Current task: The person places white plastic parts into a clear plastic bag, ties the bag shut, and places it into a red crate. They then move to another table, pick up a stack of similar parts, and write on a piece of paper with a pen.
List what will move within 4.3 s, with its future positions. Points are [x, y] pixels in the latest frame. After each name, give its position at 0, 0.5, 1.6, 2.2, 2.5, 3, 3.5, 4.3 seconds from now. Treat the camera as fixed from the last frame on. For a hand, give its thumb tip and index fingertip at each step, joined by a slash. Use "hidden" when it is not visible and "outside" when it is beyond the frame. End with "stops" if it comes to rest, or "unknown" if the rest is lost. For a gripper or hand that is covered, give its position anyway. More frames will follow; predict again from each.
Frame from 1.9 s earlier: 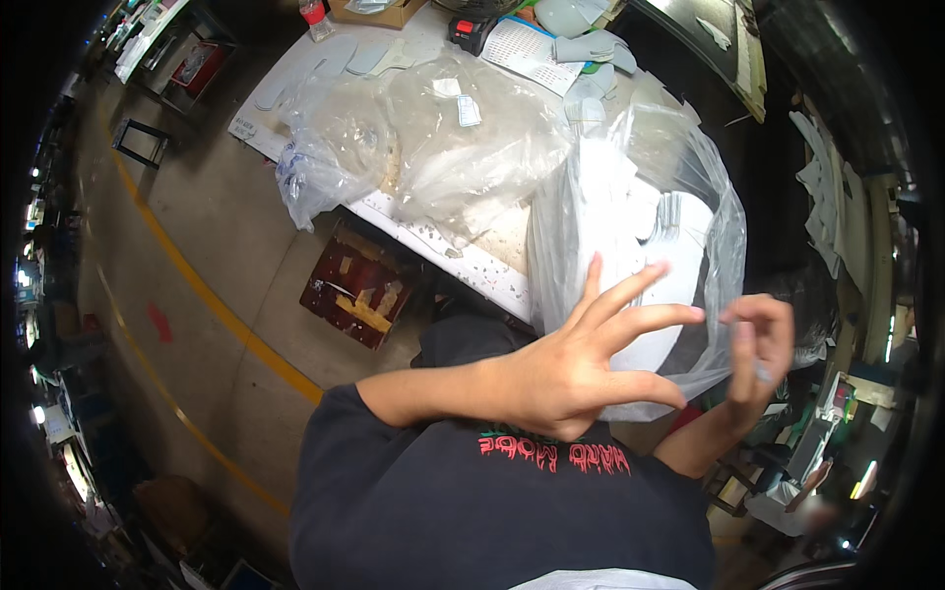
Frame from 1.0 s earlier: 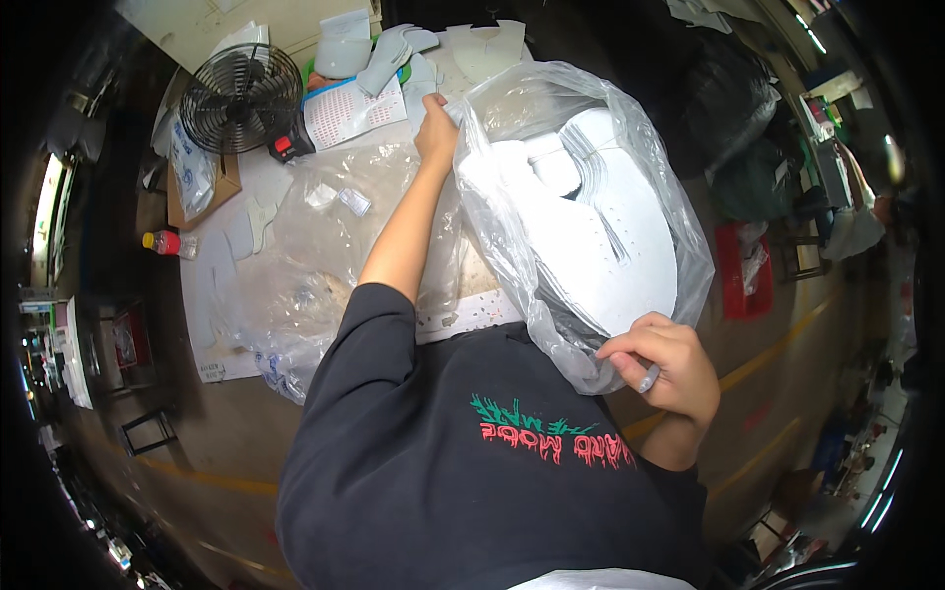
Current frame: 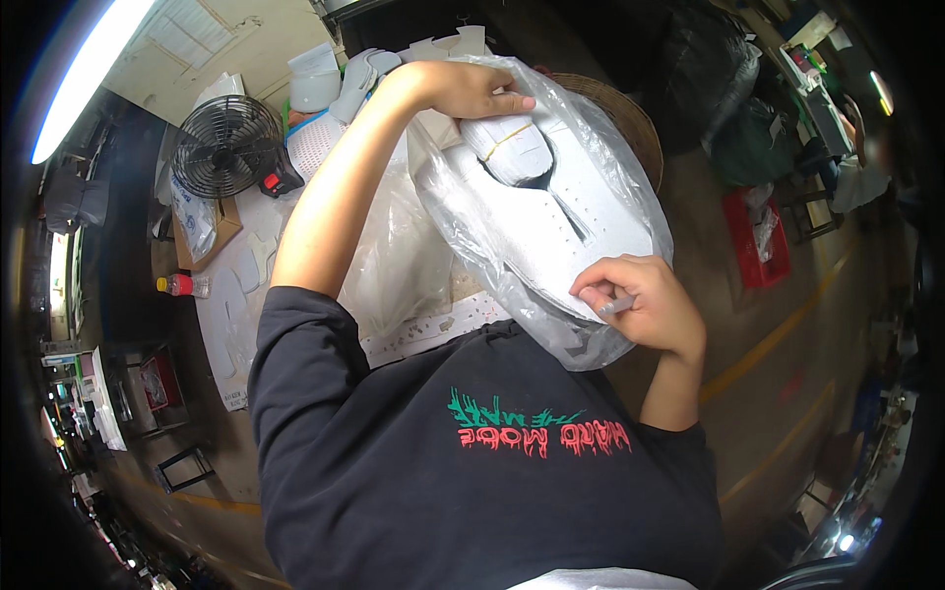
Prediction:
rubber-banded bundle of white pieces: [509, 145] [526, 157] [498, 155] [500, 171] stops
small stack of white tabs: hidden hidden [434, 257] [457, 140] stops
gray pen: [617, 305] [622, 279] [540, 159] [505, 134] [487, 142] [477, 144] [480, 158] [490, 127]
left hand: [541, 105]/[510, 101] [519, 123]/[502, 85] [421, 277]/[418, 269] [421, 181]/[438, 148] [404, 190]/[421, 155] [399, 187]/[419, 151] [414, 160]/[391, 133] [424, 157]/[414, 125]
right hand: [592, 302]/[587, 290] [592, 279]/[586, 278] [548, 165]/[528, 151] [514, 141]/[499, 131] [495, 156]/[486, 144] [490, 152]/[481, 146] [503, 152]/[483, 146] [493, 141]/[486, 124]

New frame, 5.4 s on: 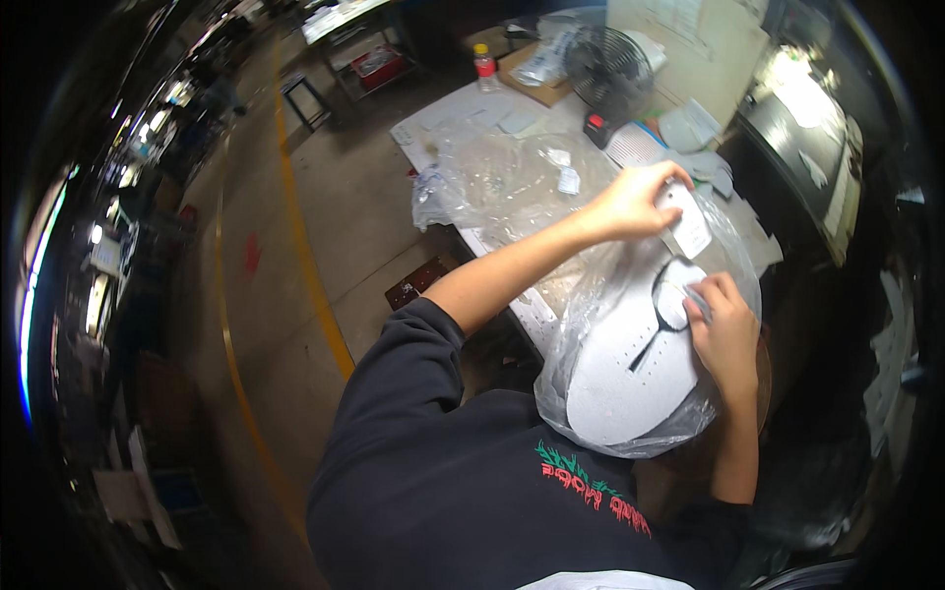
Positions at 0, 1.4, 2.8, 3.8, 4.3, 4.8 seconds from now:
clear plastic bag of white shoe parts: [642, 339] [642, 339] [644, 336] [661, 334] [642, 323] [655, 340]
small stack of white tabs: [685, 221] [686, 243] [680, 290] hidden hidden hidden
gray pen: [698, 302] [695, 291] [713, 404] [755, 385] hidden hidden
left hand: [679, 214]/[687, 185] [682, 231]/[694, 204] [550, 310]/[586, 267] [708, 360]/[691, 349] [633, 275]/[643, 200] [667, 251]/[676, 255]
right hand: [691, 303]/[697, 291] [698, 302]/[703, 292] [693, 395]/[697, 402] [733, 369]/[739, 354] [716, 321]/[704, 303] [755, 302]/[750, 278]

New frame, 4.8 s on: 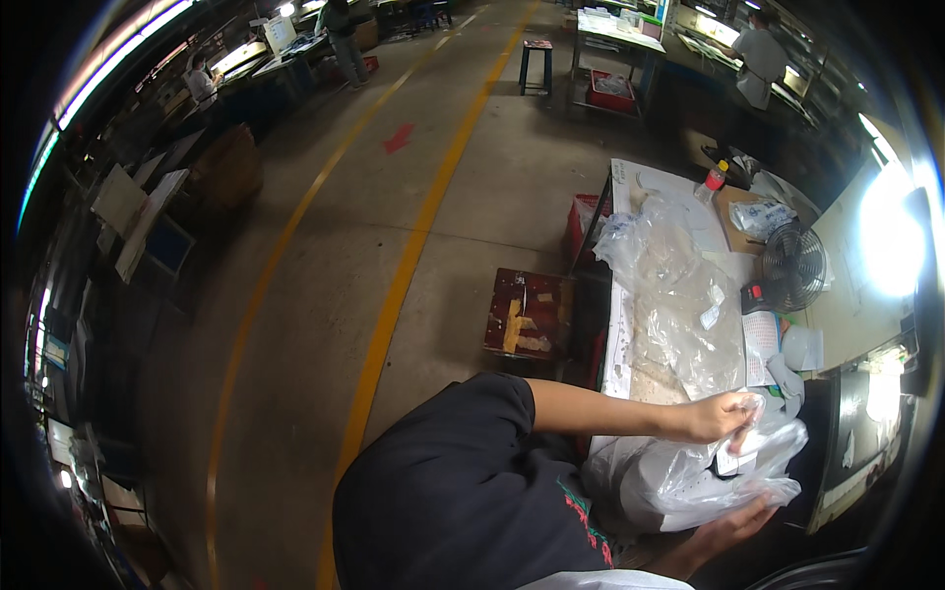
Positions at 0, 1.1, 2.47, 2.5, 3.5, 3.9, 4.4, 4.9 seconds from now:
clear plastic bag of white shoe parts: [691, 472] [682, 472] [671, 480] [672, 480] [676, 470] [673, 469] [675, 470] [681, 463]
left hand: [755, 418]/[755, 426] [752, 452]/[750, 443] [728, 472]/[762, 449] [729, 472]/[763, 448] [722, 461]/[763, 433] [718, 472]/[761, 445] [726, 463]/[757, 429] [746, 451]/[780, 419]
right hand: [764, 497]/[771, 480] [729, 467]/[745, 457] [728, 479]/[735, 469] [729, 481]/[733, 473] [726, 480]/[721, 476] [721, 475]/[729, 467] [720, 484]/[734, 482] [734, 479]/[742, 474]

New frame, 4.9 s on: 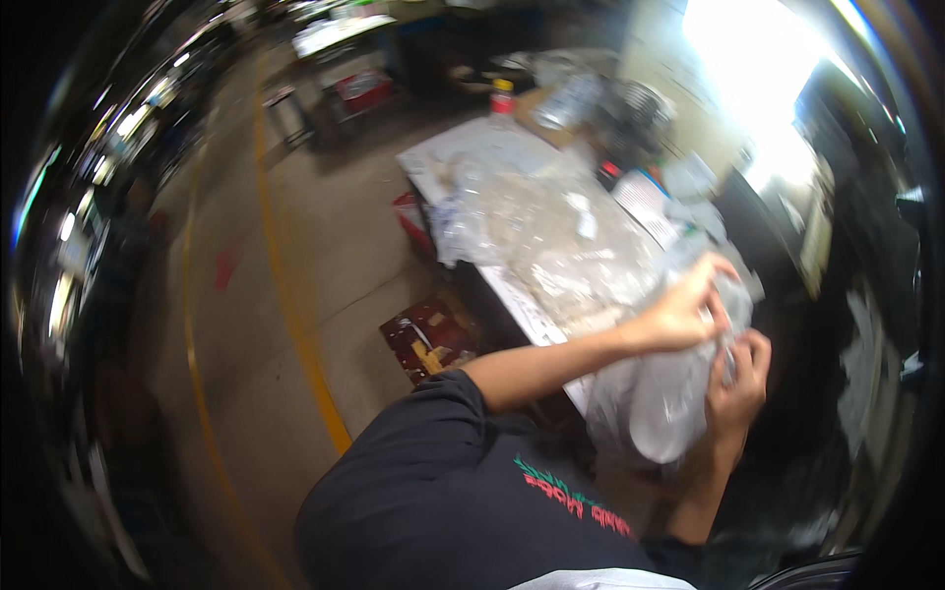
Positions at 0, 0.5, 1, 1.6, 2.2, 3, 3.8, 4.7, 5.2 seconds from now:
clear plastic bag of white shoe parts: [667, 376] [682, 371] [685, 369] [695, 369] [678, 368] [700, 363] [693, 367] [683, 364] [680, 366]
gray pen: [729, 364] [714, 417] [708, 400] [722, 372] [716, 396] [724, 383] [708, 360] [715, 359] [712, 366]
left hand: [717, 325]/[727, 276] [668, 307]/[673, 294] [660, 316]/[662, 308] [697, 300]/[675, 320] [659, 292]/[639, 311] [684, 359]/[671, 354] [710, 340]/[701, 348] [701, 342]/[699, 337] [694, 344]/[694, 336]
right hand: [726, 356]/[729, 347] [703, 407]/[710, 405] [699, 389]/[702, 387] [715, 370]/[722, 373] [711, 392]/[717, 392] [713, 367]/[718, 359] [698, 345]/[698, 338] [708, 344]/[713, 346] [706, 355]/[716, 355]

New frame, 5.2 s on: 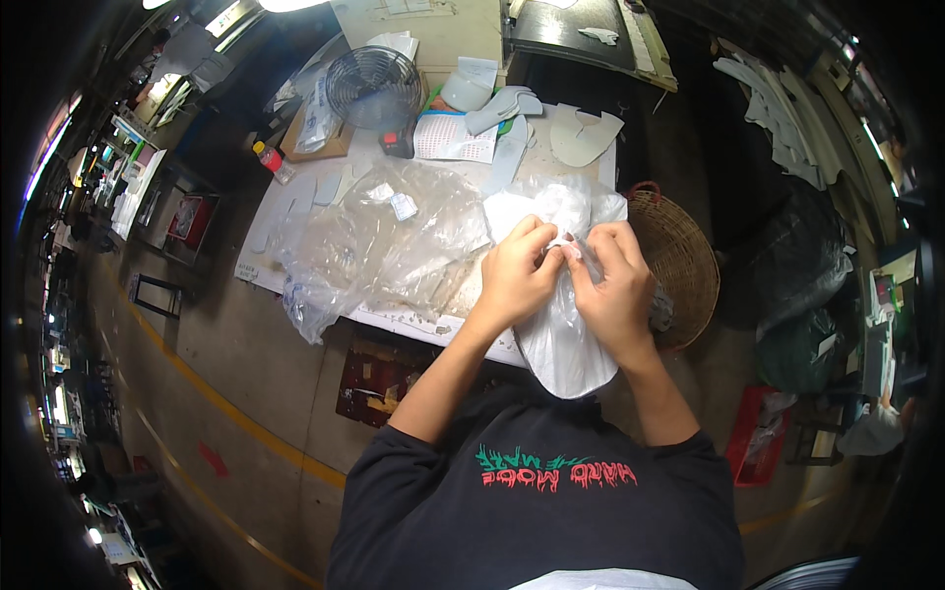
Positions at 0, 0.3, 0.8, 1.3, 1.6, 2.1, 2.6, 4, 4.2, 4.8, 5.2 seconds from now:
clear plastic bag of white shoe parts: [558, 283] [559, 282] [550, 272] [554, 272] [566, 284] [516, 365] [426, 403] [277, 372] [284, 329] [331, 224] [331, 224]
gray pen: [589, 263] [609, 279] [637, 304] [644, 262] hidden hidden hidden [261, 250] [262, 255] [265, 263] hidden
left hand: [560, 248]/[555, 240] [559, 222]/[564, 238] [567, 229]/[534, 235] [581, 283]/[567, 284] [606, 370]/[583, 387] [502, 527]/[496, 521] [357, 535]/[369, 548] [222, 327]/[223, 334] [236, 298]/[235, 304] [244, 209]/[253, 207] [250, 254]/[259, 256]
right hand: [574, 256]/[584, 249] [575, 264]/[575, 261] [621, 288]/[614, 282] [629, 266]/[621, 274] [620, 239]/[605, 234] [504, 339]/[502, 344] [360, 374]/[369, 385] [258, 251]/[258, 273] [258, 254]/[256, 277] [260, 262]/[261, 282] [293, 251]/[295, 237]

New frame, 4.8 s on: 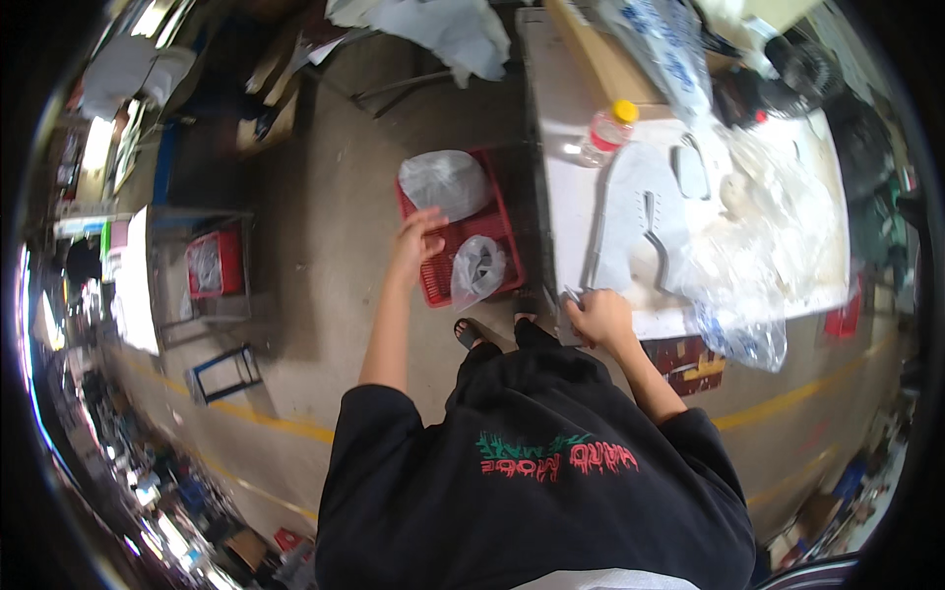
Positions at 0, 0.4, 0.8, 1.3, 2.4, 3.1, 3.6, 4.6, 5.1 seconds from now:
gray pen: [574, 298] hidden hidden hidden [794, 250] hidden hidden [163, 358] [161, 339]
crumpled clear plastic bags with blue print: [746, 258] [746, 258] [747, 274] [746, 304] [467, 396] [471, 394] [399, 415] [279, 444] [192, 387]
white sheet of paper: hidden hidden hidden hidden [796, 219] [775, 171] [260, 322] [151, 355] [152, 327]
left hand: [425, 221]/[434, 210] [479, 287]/[489, 282] [481, 283]/[492, 278] [547, 359]/[521, 296] [448, 421]/[439, 418] [439, 418]/[430, 411] [380, 446]/[374, 443] [270, 456]/[274, 447] [185, 411]/[188, 402]
right hand: [568, 300]/[582, 326] [734, 286]/[778, 281] [754, 246]/[787, 241] [691, 331]/[716, 320] [774, 244]/[786, 261] [690, 225]/[695, 215] [322, 391]/[314, 379] [159, 361]/[162, 360] [154, 330]/[155, 331]

